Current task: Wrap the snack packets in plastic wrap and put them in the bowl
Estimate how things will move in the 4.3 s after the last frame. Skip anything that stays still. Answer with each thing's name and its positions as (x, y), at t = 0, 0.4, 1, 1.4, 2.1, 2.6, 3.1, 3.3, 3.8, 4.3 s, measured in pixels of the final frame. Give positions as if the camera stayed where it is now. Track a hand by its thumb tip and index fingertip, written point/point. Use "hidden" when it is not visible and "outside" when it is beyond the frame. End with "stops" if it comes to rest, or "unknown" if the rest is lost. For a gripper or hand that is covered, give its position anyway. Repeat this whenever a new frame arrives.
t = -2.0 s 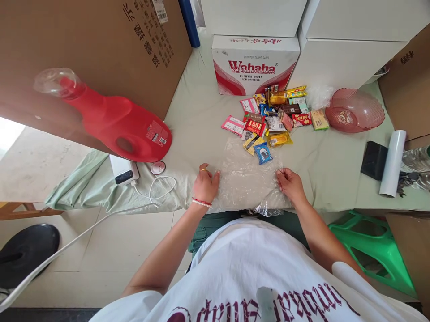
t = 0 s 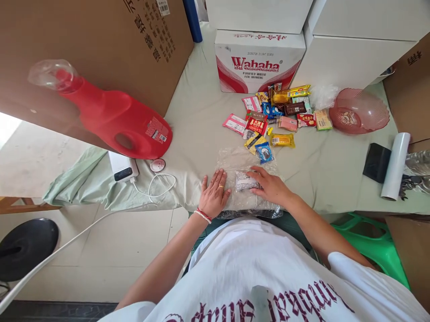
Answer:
clear plastic wrap sheet: (247, 184) (249, 184) (249, 188) (245, 188) (247, 187) (256, 192) (250, 189) (250, 188) (248, 181) (249, 178)
left hand: (229, 189)/(227, 172) (219, 191)/(222, 177) (211, 197)/(224, 186) (211, 187)/(216, 174) (228, 165)/(246, 163) (242, 186)/(265, 185) (228, 193)/(234, 197) (225, 193)/(229, 191) (214, 182)/(217, 179) (225, 167)/(221, 167)
right hand: (253, 188)/(245, 174) (282, 171)/(280, 166) (282, 197)/(280, 183) (273, 203)/(266, 200) (277, 207)/(269, 205) (277, 204)/(270, 204) (281, 202)/(272, 201) (282, 196)/(272, 194) (275, 161)/(270, 158) (248, 152)/(247, 147)

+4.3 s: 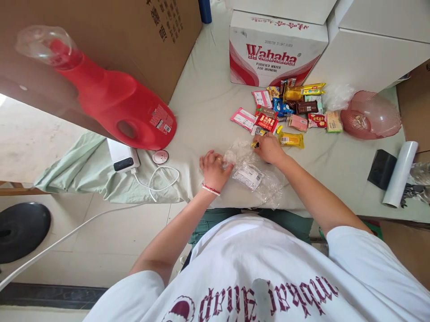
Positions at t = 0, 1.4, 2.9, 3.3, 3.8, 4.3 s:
clear plastic wrap sheet: (253, 175) (249, 176) (251, 177) (236, 175) (327, 126) (357, 122)
white snack packet: (249, 175) (247, 177) (249, 176) (234, 175) (322, 127) (355, 123)
left hand: (231, 164)/(226, 163) (244, 173)/(251, 173) (247, 180)/(248, 176) (228, 191)/(234, 183) (226, 179)/(229, 174) (226, 180)/(230, 174)
right hand: (254, 149)/(253, 144) (246, 187)/(240, 182) (257, 175)/(256, 175) (230, 171)/(236, 163) (326, 132)/(325, 123) (358, 120)/(381, 113)

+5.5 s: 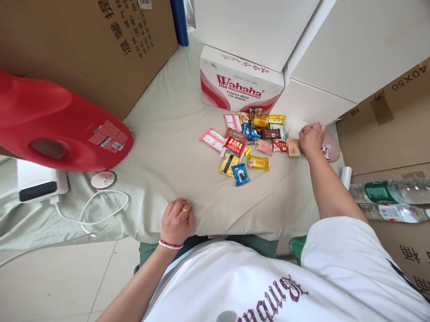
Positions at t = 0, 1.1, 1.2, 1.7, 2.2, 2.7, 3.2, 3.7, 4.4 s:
clear plastic wrap sheet: hidden (273, 193) (263, 200) (242, 226) (230, 217) (235, 211) (229, 201) (224, 207) (230, 200)
left hand: (187, 208)/(194, 206) (202, 207)/(205, 205) (221, 206)/(222, 202) (230, 223)/(220, 221) (208, 201)/(201, 204) (227, 244)/(231, 229) (226, 231)/(238, 215) (215, 191)/(205, 165) (221, 192)/(213, 197)

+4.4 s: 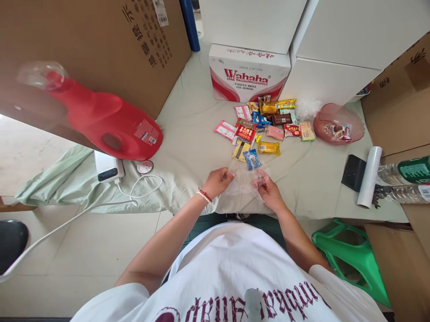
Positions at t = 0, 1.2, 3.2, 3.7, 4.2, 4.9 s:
clear plastic wrap sheet: (243, 181) (245, 188) (238, 189) stops
yellow snack packet: (269, 108) (269, 108) (269, 108) (269, 108) (270, 108) (242, 152)
left hand: (234, 174)/(228, 179) (232, 190)/(231, 173) (225, 191)/(225, 176) stops
right hand: (258, 187)/(257, 171) (271, 179)/(268, 173) (341, 176)/(357, 181) (340, 174)/(355, 175) (274, 116)/(281, 100) (247, 161)/(249, 157)

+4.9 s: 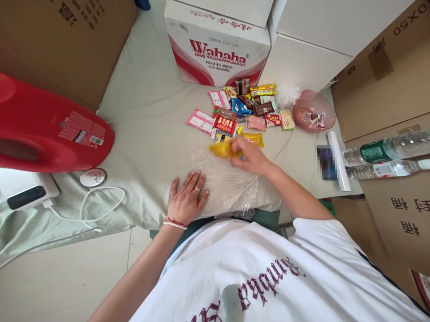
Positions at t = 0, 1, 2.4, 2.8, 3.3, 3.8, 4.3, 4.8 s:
clear plastic wrap sheet: (227, 186) (227, 186) (227, 186) (227, 186) (227, 186) (223, 182) (224, 176) (225, 173)
yellow snack packet: (224, 149) (215, 183) (225, 174) (217, 184) (221, 183) stops
left hand: (206, 191)/(207, 174) (198, 191)/(200, 177) (202, 193)/(196, 174) (194, 194)/(194, 177) (186, 187)/(186, 172) (190, 210)/(201, 190) (190, 171)/(181, 165) (210, 196)/(219, 187)
right hand: (230, 158)/(232, 153) (224, 185)/(215, 178) (232, 179)/(222, 170) (226, 194)/(219, 182) (242, 202)/(235, 202) (244, 189)/(241, 186) (242, 154)/(242, 150) (229, 151)/(226, 153)

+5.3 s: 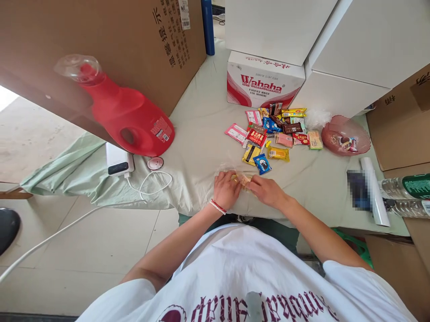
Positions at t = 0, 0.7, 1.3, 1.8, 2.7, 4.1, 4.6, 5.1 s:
clear plastic wrap sheet: (243, 182) (242, 183) (255, 190) (240, 184) (256, 180) (337, 126) (346, 129) (346, 129)
yellow snack packet: (241, 180) (241, 178) (246, 182) (239, 182) (253, 179) (337, 127) (346, 129) (346, 129)
left hand: (240, 183)/(241, 179) (241, 177)/(240, 176) (243, 200)/(251, 187) (243, 201)/(250, 196) (243, 187)/(250, 181) (220, 191)/(224, 183) (222, 192)/(226, 186) (222, 192)/(225, 187)
right hand: (250, 187)/(245, 187) (245, 194)/(240, 193) (270, 194)/(272, 187) (243, 172)/(240, 174) (272, 168)/(262, 175) (357, 117)/(355, 115) (313, 121)/(316, 127) (335, 117)/(327, 120)

